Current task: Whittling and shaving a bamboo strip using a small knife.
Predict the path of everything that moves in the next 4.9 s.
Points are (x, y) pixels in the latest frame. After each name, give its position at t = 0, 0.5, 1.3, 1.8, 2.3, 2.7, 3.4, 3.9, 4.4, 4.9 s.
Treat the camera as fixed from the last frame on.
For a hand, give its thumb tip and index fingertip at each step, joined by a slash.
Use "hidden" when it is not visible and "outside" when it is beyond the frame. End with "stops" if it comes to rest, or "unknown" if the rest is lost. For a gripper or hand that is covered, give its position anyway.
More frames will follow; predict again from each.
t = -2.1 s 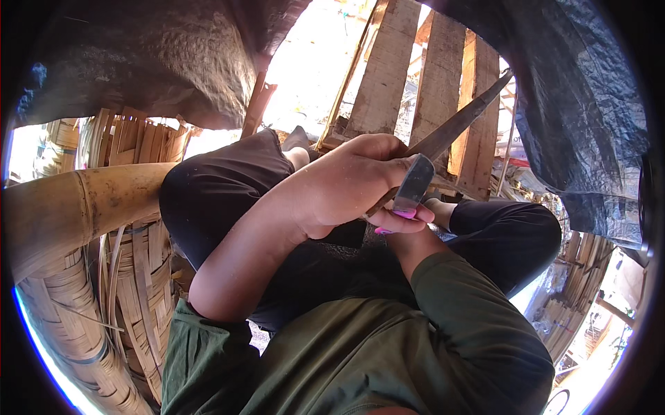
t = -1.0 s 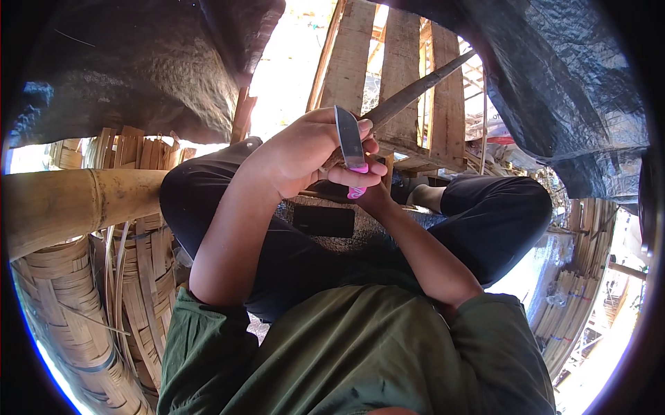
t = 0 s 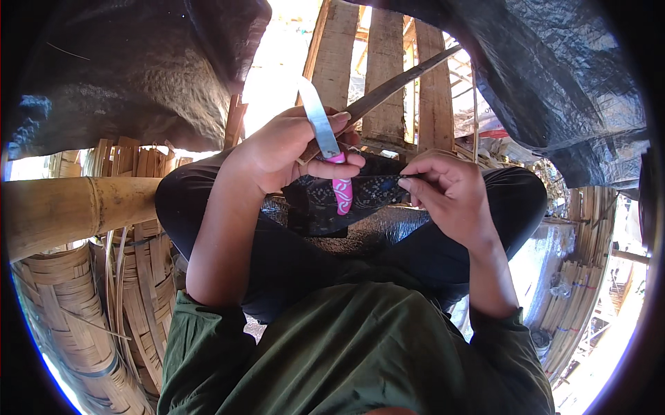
small knife with pink handle: (328, 145) (309, 144) (302, 150) (303, 152) (312, 154) (413, 71) (384, 89) (386, 85) (379, 87) (372, 86)
long bamboo strip: (376, 96) (379, 91) (391, 87) (389, 88) (396, 85) (391, 90) (390, 89) (394, 86) (389, 89) (390, 84)
dark patterned cloth: (348, 197) (428, 178) (593, 174) hidden hidden hidden hidden hidden hidden hidden
left hand: (344, 111)/(351, 128) (332, 111)/(343, 123) (334, 110)/(341, 130) (332, 114)/(337, 132) (337, 114)/(353, 135) (342, 115)/(354, 140) (336, 115)/(353, 140) (335, 111)/(347, 141) (335, 111)/(350, 140) (350, 133)/(349, 140)
right hand: (405, 180)/(406, 177) (486, 140)/(484, 131) (627, 201)/(629, 199) (572, 96)/(561, 80) (347, 189)/(355, 177) (420, 82)/(417, 104) (394, 92)/(408, 132) (393, 88)/(410, 128) (392, 85)/(406, 127) (383, 94)/(383, 126)

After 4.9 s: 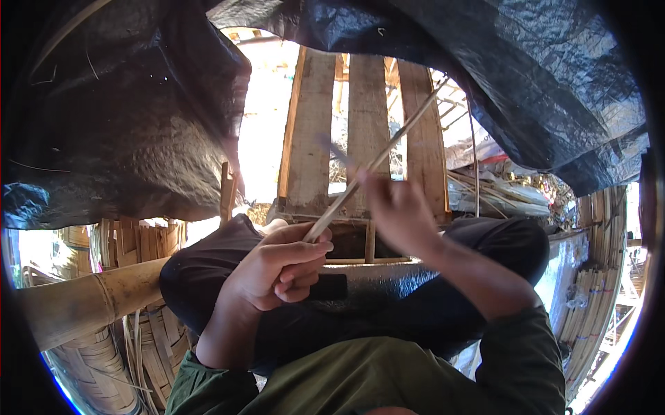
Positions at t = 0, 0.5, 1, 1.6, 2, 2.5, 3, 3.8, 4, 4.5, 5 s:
small knife with pink handle: (351, 166) (379, 145) (375, 161) (380, 154) (381, 155) (380, 155) (374, 164) (380, 150) (363, 171) (357, 170) (389, 142)
left hand: (322, 241)/(323, 245) (307, 249)/(319, 244) (316, 222)/(331, 252) (314, 228)/(328, 255) (308, 230)/(325, 258) (315, 227)/(330, 256) (311, 228)/(330, 256) (307, 225)/(323, 249) (309, 226)/(326, 250) stops
right hand: (362, 177)/(367, 206) (385, 154)/(386, 185) (384, 166)/(401, 198) (388, 163)/(399, 204) (390, 160)/(402, 198) (390, 166)/(398, 203) (378, 182)/(381, 217) (377, 172)/(381, 206) (369, 179)/(380, 210) (372, 176)/(388, 214) (390, 149)/(400, 189)

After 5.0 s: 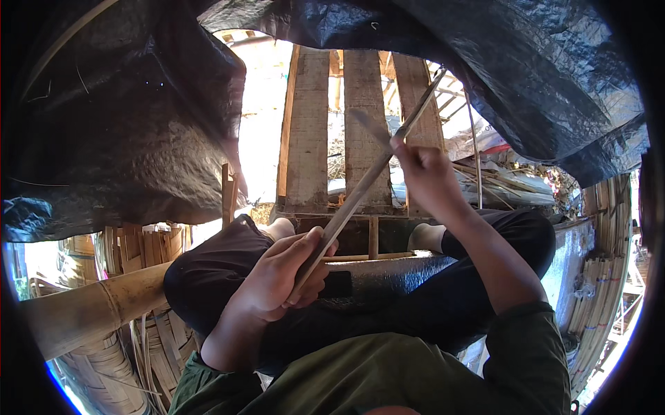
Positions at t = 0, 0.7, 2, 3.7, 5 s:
small knife with pink handle: (387, 138) (387, 137) (367, 129) (367, 157) (371, 152)
long bamboo strip: (369, 177) (369, 175) (346, 168) (367, 174) (369, 174)
left hand: (311, 228)/(331, 252) (321, 262)/(334, 227) (288, 221)/(305, 214) (317, 246)/(320, 221) (324, 234)/(354, 230)
right hand: (387, 145)/(399, 185) (388, 147)/(395, 171) (386, 139)/(393, 155) (375, 164)/(395, 198) (373, 163)/(382, 182)

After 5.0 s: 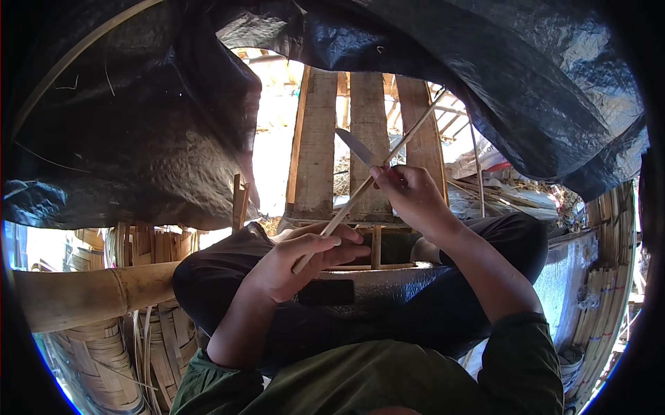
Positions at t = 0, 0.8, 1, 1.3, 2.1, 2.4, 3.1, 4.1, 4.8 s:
small knife with pink handle: (373, 163) (367, 169) (360, 177) (358, 178) (345, 191) (358, 186) (365, 175) (361, 192) (381, 150)
left hand: (328, 233)/(356, 232) (319, 216)/(337, 241) (317, 215)/(334, 239) (315, 216)/(331, 240) (318, 217)/(336, 242) (319, 217)/(337, 241) (314, 216)/(333, 241) (316, 217)/(335, 240) (311, 221)/(322, 238)
right hand: (374, 172)/(383, 190) (372, 170)/(394, 206) (373, 175)/(391, 208) (368, 180)/(384, 210) (361, 191)/(369, 216) (366, 190)/(374, 212) (372, 179)/(381, 207) (369, 188)/(369, 206) (377, 170)/(385, 193)

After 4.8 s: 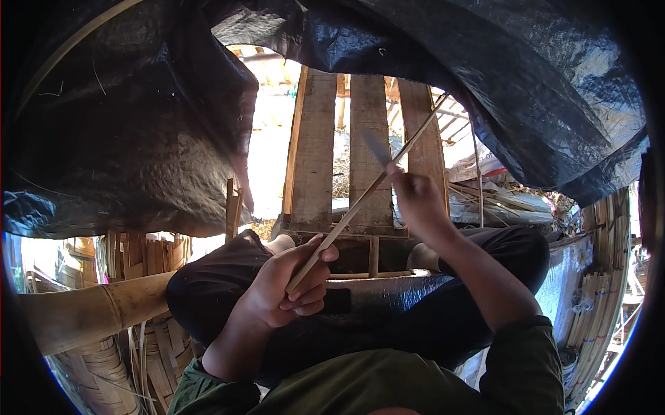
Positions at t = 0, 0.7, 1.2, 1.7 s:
small knife with pink handle: (387, 162) (348, 208) (345, 216) (337, 225)
left hand: (313, 238)/(325, 258) (316, 236)/(331, 261) (315, 236)/(336, 260) (311, 237)/(342, 248)
right hand: (382, 183)/(388, 206) (372, 196)/(380, 230) (362, 212)/(370, 240) (352, 225)/(358, 244)

